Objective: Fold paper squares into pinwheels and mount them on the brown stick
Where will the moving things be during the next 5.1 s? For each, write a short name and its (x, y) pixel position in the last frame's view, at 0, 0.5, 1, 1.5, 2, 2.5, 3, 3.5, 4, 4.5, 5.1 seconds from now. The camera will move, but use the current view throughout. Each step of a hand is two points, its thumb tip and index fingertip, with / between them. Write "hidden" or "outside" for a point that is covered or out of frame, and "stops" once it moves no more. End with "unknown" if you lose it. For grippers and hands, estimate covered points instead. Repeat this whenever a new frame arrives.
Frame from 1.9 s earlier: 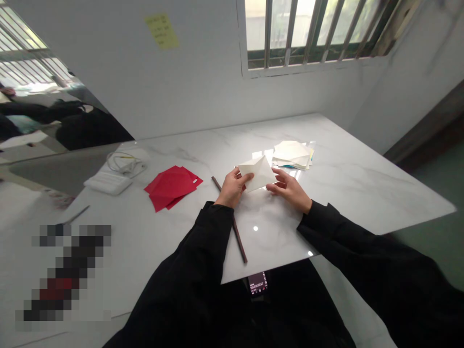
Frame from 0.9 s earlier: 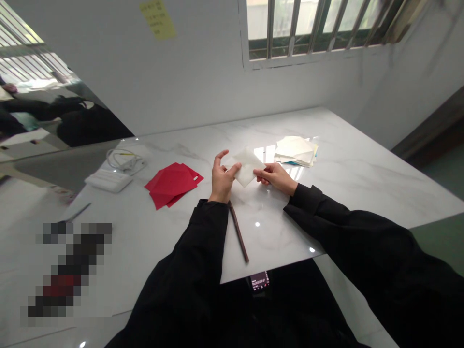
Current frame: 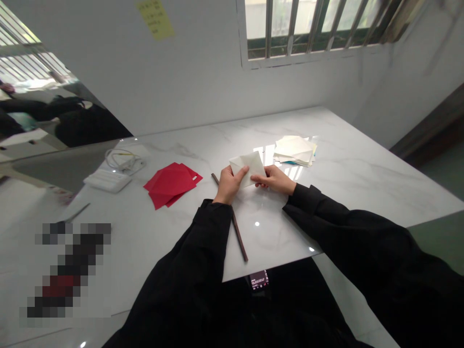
cream folded paper pinwheel: (248, 168) (247, 168) (255, 174) (256, 170) (252, 167) (250, 167) (251, 167) (250, 167) (232, 163) (225, 160) (229, 162)
left hand: (251, 165)/(248, 167) (250, 165)/(247, 167) (258, 171)/(254, 168) (262, 176)/(256, 169) (253, 169)/(245, 161) (252, 166)/(248, 163) (255, 166)/(250, 164) (255, 167)/(250, 165) (234, 161)/(230, 161) (228, 159)/(224, 160) (232, 160)/(227, 158)
right hand: (248, 179)/(255, 183) (250, 176)/(254, 180) (256, 167)/(255, 170) (258, 164)/(258, 167) (257, 166)/(257, 167) (254, 169)/(255, 171) (255, 169)/(256, 170) (253, 170)/(255, 171) (276, 146)/(276, 146) (253, 176)/(251, 170) (249, 173)/(249, 169)

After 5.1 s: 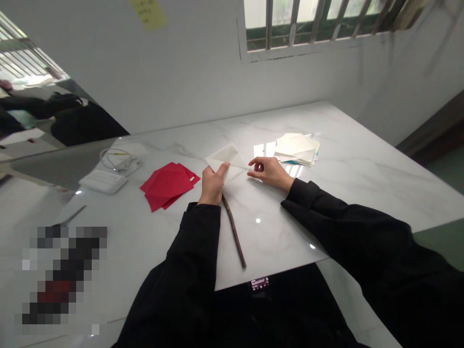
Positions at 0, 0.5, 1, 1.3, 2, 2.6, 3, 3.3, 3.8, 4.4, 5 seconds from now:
cream folded paper pinwheel: (227, 162) (229, 164) (238, 166) (240, 166) (243, 167) stops
small metal pin: hidden (250, 168) (255, 163) (255, 162) (256, 158) (253, 168) (251, 172) (250, 172) (247, 172) hidden hidden
left hand: (230, 160)/(225, 158) (232, 162)/(228, 160) (240, 164)/(237, 163) (243, 165)/(239, 163) (246, 167)/(242, 162) (248, 168)/(240, 161) (244, 168)/(244, 163) (248, 169)/(245, 165) stops
right hand: (248, 173)/(248, 168) (251, 168)/(252, 169) (253, 163)/(257, 164) (254, 165)/(255, 165) (258, 159)/(258, 160) (253, 170)/(254, 169) (250, 172)/(251, 172) stops

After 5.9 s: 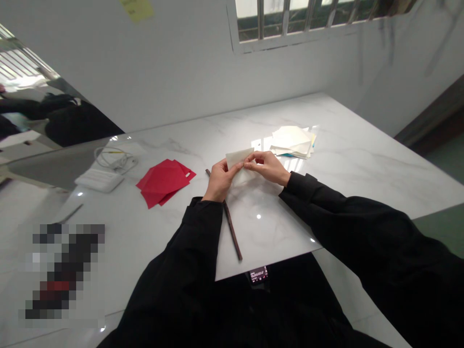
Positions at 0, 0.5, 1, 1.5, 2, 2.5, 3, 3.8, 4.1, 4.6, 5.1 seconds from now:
brown stick: (228, 216) (228, 216) (228, 216) (228, 216) (228, 216) (228, 216) (228, 216) (228, 216) (228, 216) (226, 215) (212, 223)
left hand: (246, 163)/(243, 159) (247, 164)/(245, 159) (246, 161)/(244, 159) (245, 161)/(244, 160) (247, 162)/(243, 163) (247, 162)/(243, 163) (246, 163)/(242, 161) (242, 160)/(237, 157) (207, 158)/(206, 161) (206, 172)/(205, 171) (220, 172)/(218, 166)
right hand: (241, 165)/(245, 167) (241, 164)/(245, 165) (240, 163)/(242, 142) (242, 163)/(243, 151) (242, 164)/(245, 159) stops

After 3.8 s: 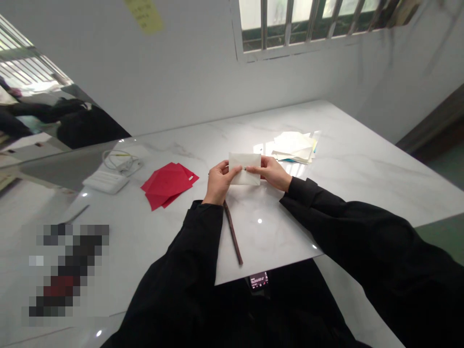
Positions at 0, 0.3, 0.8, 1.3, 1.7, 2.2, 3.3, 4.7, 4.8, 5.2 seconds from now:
cream folded paper pinwheel: (245, 168) (246, 166) (247, 167) (248, 167) (248, 165) (249, 165) (255, 173) (243, 174) stops
brown stick: (230, 219) (230, 219) (228, 218) (214, 226) (209, 228) (220, 227) (229, 235) (229, 242) (227, 242) (218, 241)
left hand: (245, 164)/(240, 161) (211, 162)/(209, 165) (209, 175)/(208, 174) (223, 175)/(221, 170) (227, 169)/(227, 164) (232, 171)/(231, 163) (237, 177)/(236, 169) (243, 176)/(241, 174) (243, 176)/(240, 173) (245, 178)/(242, 169)
right hand: (246, 168)/(244, 163) (247, 166)/(248, 164) (249, 166)/(248, 166) (249, 167)/(248, 164) (249, 165)/(248, 164) (251, 166)/(248, 165) (256, 172)/(258, 173) (244, 175)/(241, 173) (242, 174)/(241, 172) (242, 174)/(242, 169)

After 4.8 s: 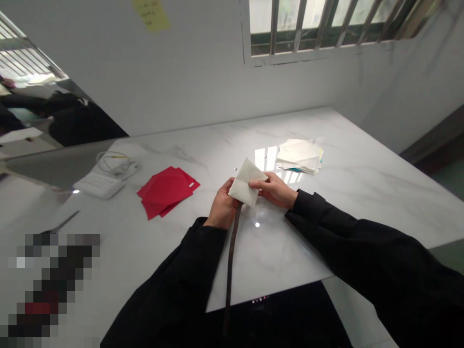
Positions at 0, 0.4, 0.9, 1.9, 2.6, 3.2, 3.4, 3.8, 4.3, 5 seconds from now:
cream folded paper pinwheel: (247, 183) (246, 182) (248, 181) (220, 171) (229, 151) (232, 152) (232, 153) (236, 152) (236, 153) (232, 150)
brown stick: (231, 259) (222, 254) (228, 248) (263, 220) (250, 207) (252, 210) (252, 211) (252, 215) (252, 213) (251, 208)
small metal pin: hidden hidden hidden (221, 171) (230, 151) (232, 152) (233, 153) (238, 153) (237, 153) (233, 153)
left hand: (249, 186)/(245, 182) (251, 188)/(247, 177) (248, 185)/(246, 176) (225, 172)/(218, 170) (243, 183)/(236, 174) (244, 184)/(237, 175) (245, 185)/(238, 176) (246, 186)/(240, 177) (246, 186)/(239, 178) (244, 184)/(237, 175)
right hand: (249, 185)/(246, 181) (248, 184)/(247, 177) (250, 185)/(250, 174) (244, 207)/(245, 215) (246, 184)/(250, 190) (258, 166)/(248, 186) (263, 162)/(254, 166) (266, 157)/(261, 179) (259, 164)/(248, 186) (253, 172)/(249, 186)

